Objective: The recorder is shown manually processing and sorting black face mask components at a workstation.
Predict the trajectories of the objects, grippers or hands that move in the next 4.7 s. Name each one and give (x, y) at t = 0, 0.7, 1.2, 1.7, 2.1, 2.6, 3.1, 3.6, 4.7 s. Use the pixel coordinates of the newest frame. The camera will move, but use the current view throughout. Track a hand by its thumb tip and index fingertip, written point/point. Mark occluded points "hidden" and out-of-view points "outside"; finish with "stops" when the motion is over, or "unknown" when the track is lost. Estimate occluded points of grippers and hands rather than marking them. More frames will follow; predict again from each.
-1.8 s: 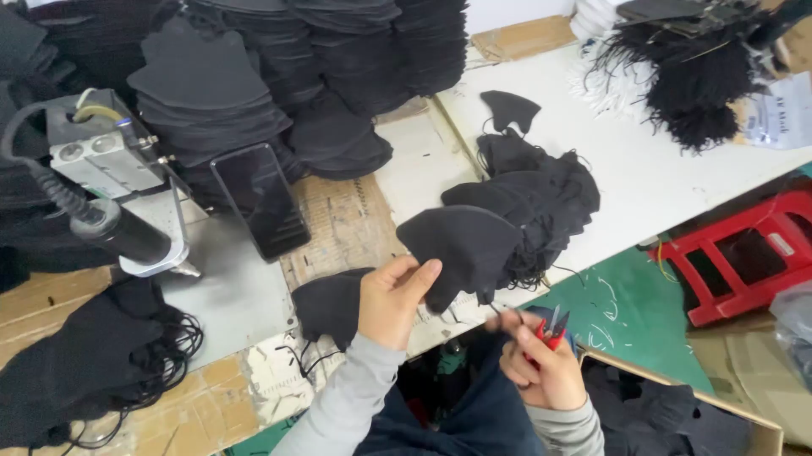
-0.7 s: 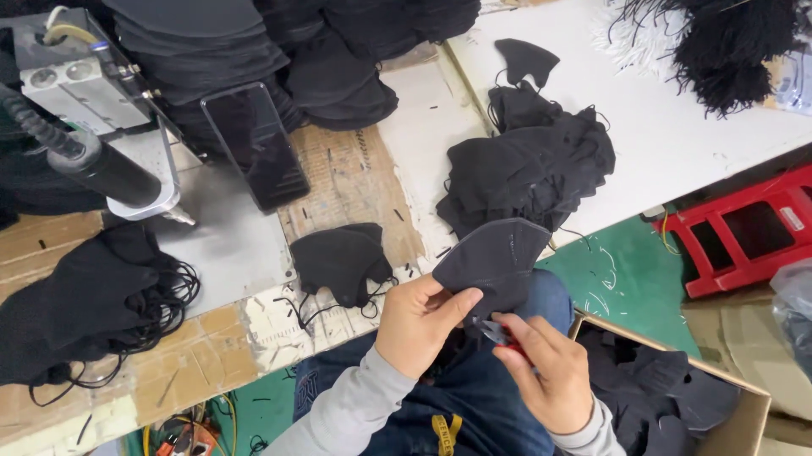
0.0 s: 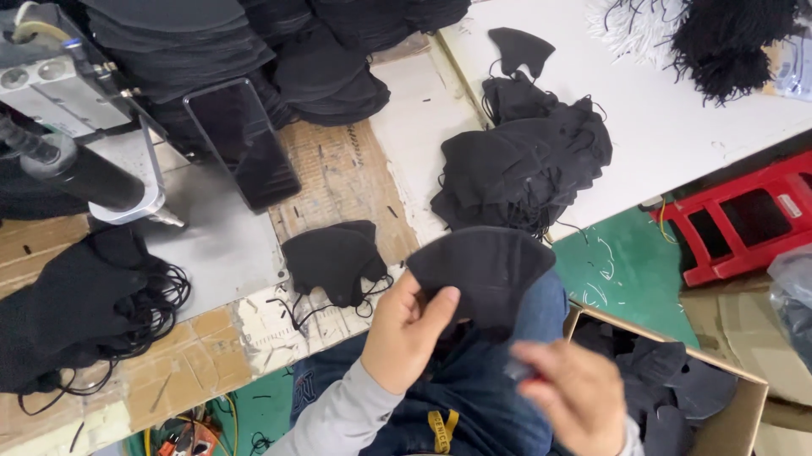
red-handled thread snips: (524, 372) (507, 347) (524, 164) (492, 206) (542, 264) (469, 303) (517, 321) (491, 317) (527, 213)
black face mask: (482, 274) (468, 282) (343, 264) (326, 272) (326, 272) (326, 272) (326, 272) (326, 272) hidden
black face mask: hidden (491, 170) (494, 174) (466, 189) (458, 223) (480, 244) (453, 253) (455, 248) (328, 272)
left hand: (454, 292)/(459, 260) (443, 295)/(448, 269) (330, 280)/(289, 253) (480, 246)/(447, 192) (429, 229)/(436, 224) (452, 252)/(442, 269) (430, 259)/(439, 242) (427, 253)/(424, 223) (430, 226)/(413, 190)
right hand: (510, 394)/(511, 358) (508, 357)/(514, 320) (507, 174)/(532, 151) (468, 218)/(485, 202) (564, 265)/(532, 250) (460, 316)/(467, 285) (502, 342)/(500, 311) (488, 330)/(495, 295) (507, 224)/(500, 212)

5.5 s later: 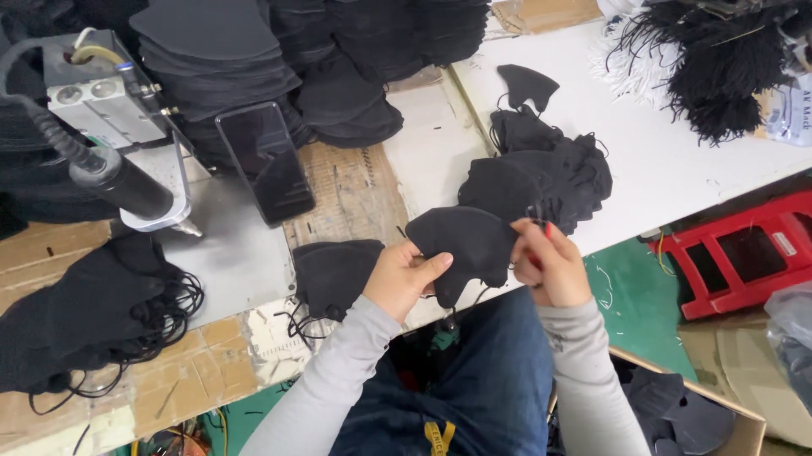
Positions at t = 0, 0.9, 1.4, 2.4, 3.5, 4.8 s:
red-handled thread snips: (538, 231) (482, 326) (544, 309) (513, 331) (375, 269) (377, 277)
black face mask: (463, 248) (473, 263) (503, 313) (471, 263) (316, 283) (348, 263)
left hand: (446, 258)/(450, 251) (467, 277)/(465, 260) (499, 324)/(493, 303) (458, 280)/(467, 267) (320, 317)/(284, 284) (303, 321)/(311, 310)
right hand: (527, 232)/(513, 232) (478, 335)/(485, 308) (517, 315)/(515, 302) (509, 343)/(514, 307) (367, 276)/(361, 270) (368, 285)/(380, 275)

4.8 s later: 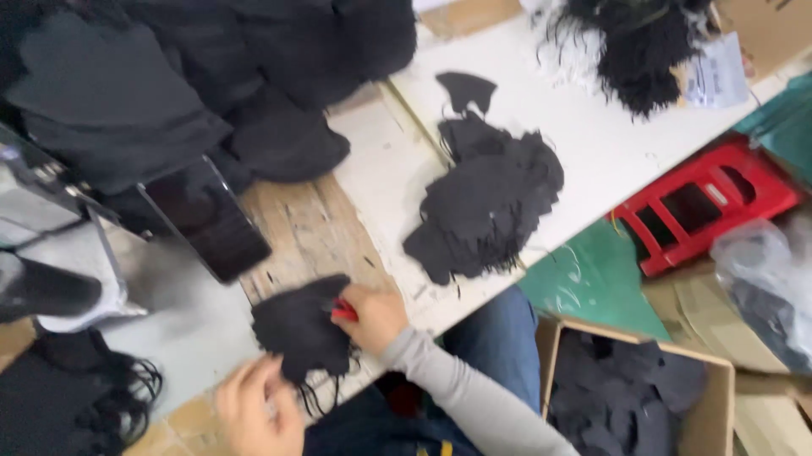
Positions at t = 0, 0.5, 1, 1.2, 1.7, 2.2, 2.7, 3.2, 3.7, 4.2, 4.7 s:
red-handled thread snips: (343, 310) (450, 220) (452, 229) (447, 226) (482, 282) (487, 218) (459, 281) (498, 224) (516, 215) (509, 273) (464, 320)
black face mask: (304, 327) (282, 337) (282, 337) (282, 337) (282, 337) hidden hidden hidden hidden hidden hidden
black face mask: hidden (469, 196) (469, 196) (464, 193) (407, 238) (302, 315) (294, 321) hidden hidden hidden hidden
black face mask: hidden hidden hidden hidden hidden (460, 212) (443, 251) (406, 284) (318, 323) (296, 333) (296, 333)
black face mask: hidden hidden hidden hidden hidden hidden (474, 194) (474, 194) (473, 201) (451, 249) (438, 262)
left hand: (267, 381)/(274, 368) (322, 349)/(314, 333) (340, 319)/(338, 309) (355, 324)/(355, 315) (388, 265)/(394, 265) (288, 335)/(235, 307) (402, 263)/(381, 232) (379, 284)/(381, 254) (293, 313)/(279, 285) (424, 267)/(429, 263) (432, 284)/(434, 290)
right hand: (334, 321)/(346, 307) (445, 228)/(461, 213) (448, 232)/(461, 214) (456, 228)/(459, 221) (458, 290)/(455, 289) (472, 214)/(481, 202) (451, 280)/(455, 268) (486, 215)/(496, 206) (489, 210)/(494, 203) (486, 279)/(490, 278) (464, 329)/(465, 301)

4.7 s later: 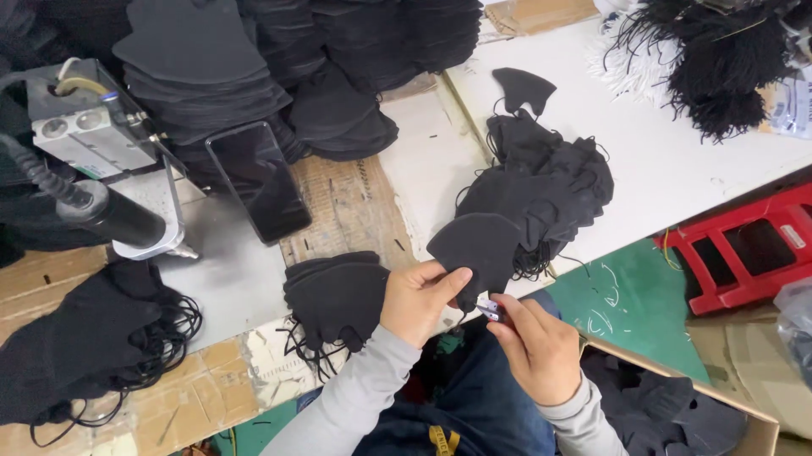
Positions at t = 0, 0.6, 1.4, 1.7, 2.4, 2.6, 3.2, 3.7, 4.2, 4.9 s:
red-handled thread snips: (494, 313) (491, 327) (550, 344) (516, 334) (498, 338) (482, 353) (541, 238) (571, 282) (499, 235) (476, 338)
black face mask: (476, 252) (472, 255) (460, 266) (455, 270) (447, 278) (413, 292) (347, 287) (329, 294) hidden hidden
black face mask: hidden hidden hidden hidden (505, 197) (505, 197) (505, 209) (469, 249) (349, 295) (309, 293)
black face mask: hidden hidden hidden hidden hidden hidden hidden hidden (512, 208) (421, 263)
left hand: (467, 274)/(468, 281) (465, 283)/(468, 280) (444, 284)/(446, 254) (437, 284)/(444, 260) (425, 290)/(434, 266) (393, 308)/(400, 299) (364, 299)/(355, 277) (441, 275)/(435, 281) (329, 315)/(285, 279) (386, 272)/(372, 236)
right hand: (493, 323)/(498, 295) (483, 338)/(489, 305) (541, 348)/(541, 324) (514, 344)/(515, 314) (492, 350)/(498, 318) (482, 362)/(485, 336) (512, 228)/(520, 223) (576, 267)/(552, 261) (501, 239)/(511, 223) (454, 354)/(451, 362)

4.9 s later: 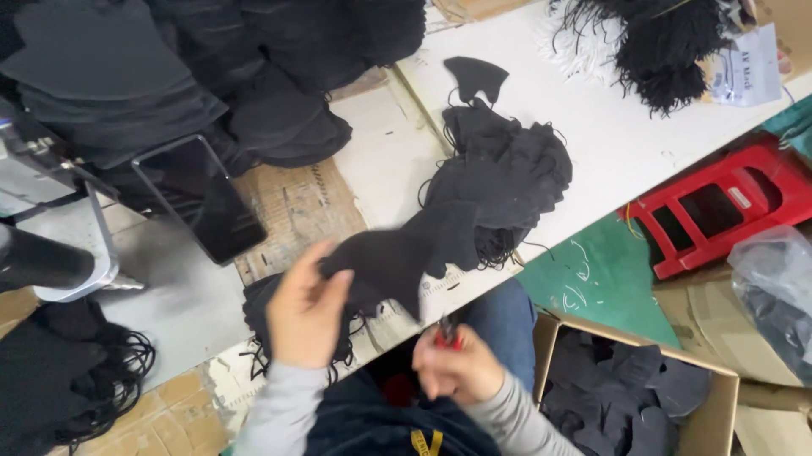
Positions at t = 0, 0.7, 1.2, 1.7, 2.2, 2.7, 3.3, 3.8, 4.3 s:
red-handled thread snips: (447, 337) (480, 211) (520, 199) (354, 280) (456, 233) (546, 184) (567, 216) (586, 230) (601, 241)
black face mask: (383, 266) (308, 304) (309, 307) hidden hidden hidden hidden hidden hidden
black face mask: hidden (460, 205) (460, 228) (295, 316) (303, 300) stops
black face mask: hidden hidden hidden hidden (484, 189) (493, 176) (484, 212) hidden hidden
left hand: (348, 279)/(329, 244) (314, 346)/(308, 320) (326, 377)/(315, 349) (334, 390)/(318, 351) (330, 338)/(328, 322) (330, 307)/(331, 291) (413, 285)/(407, 261) (471, 230)/(472, 217) (475, 232)/(478, 224)
right hand: (425, 355)/(423, 363) (466, 216)/(480, 202) (498, 200)/(502, 203) (380, 249)/(382, 244) (459, 231)/(454, 215) (528, 172)/(532, 162) (534, 218)/(531, 210) (623, 393)/(629, 402) (584, 236)/(595, 224)

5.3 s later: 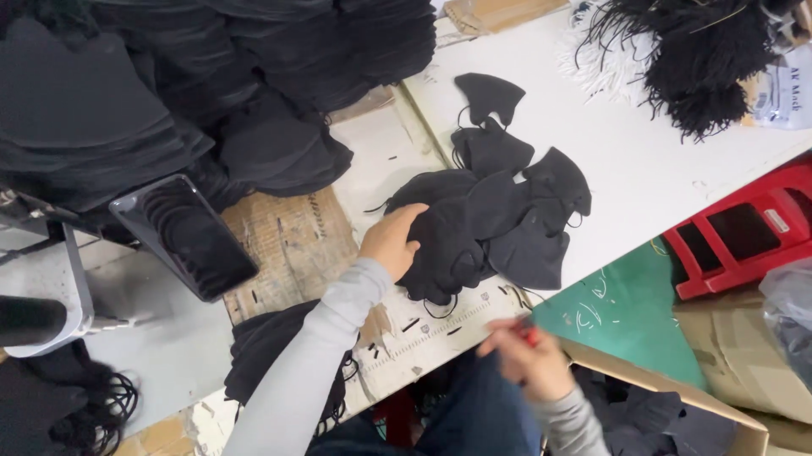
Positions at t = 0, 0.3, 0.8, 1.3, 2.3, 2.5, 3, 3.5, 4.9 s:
red-handled thread snips: (527, 332) (564, 258) (495, 262) (537, 265) (536, 217) (499, 236) (494, 217) (552, 213) (607, 277)
black face mask: (438, 228) (440, 225) (430, 212) (313, 354) (310, 382) hidden hidden hidden hidden
black face mask: hidden hidden hidden hidden (480, 240) (397, 312) (305, 358) (301, 381) hidden
black face mask: hidden hidden hidden hidden hidden hidden (467, 224) (481, 247) (300, 360)
left hand: (418, 245)/(424, 205) (412, 214)/(420, 196) (394, 187)/(410, 163) (292, 325)/(310, 299) (342, 275)/(319, 227) (367, 308)/(348, 244) (282, 344)/(252, 306) (269, 361)/(229, 329) (277, 373)/(266, 320)
right hand: (501, 335)/(491, 328) (537, 255)/(533, 245) (467, 271)/(460, 269) (506, 260)/(511, 241) (510, 223)/(513, 221) (466, 247)/(465, 244) (471, 230)/(483, 224) (527, 221)/(527, 214) (586, 273)/(592, 264)

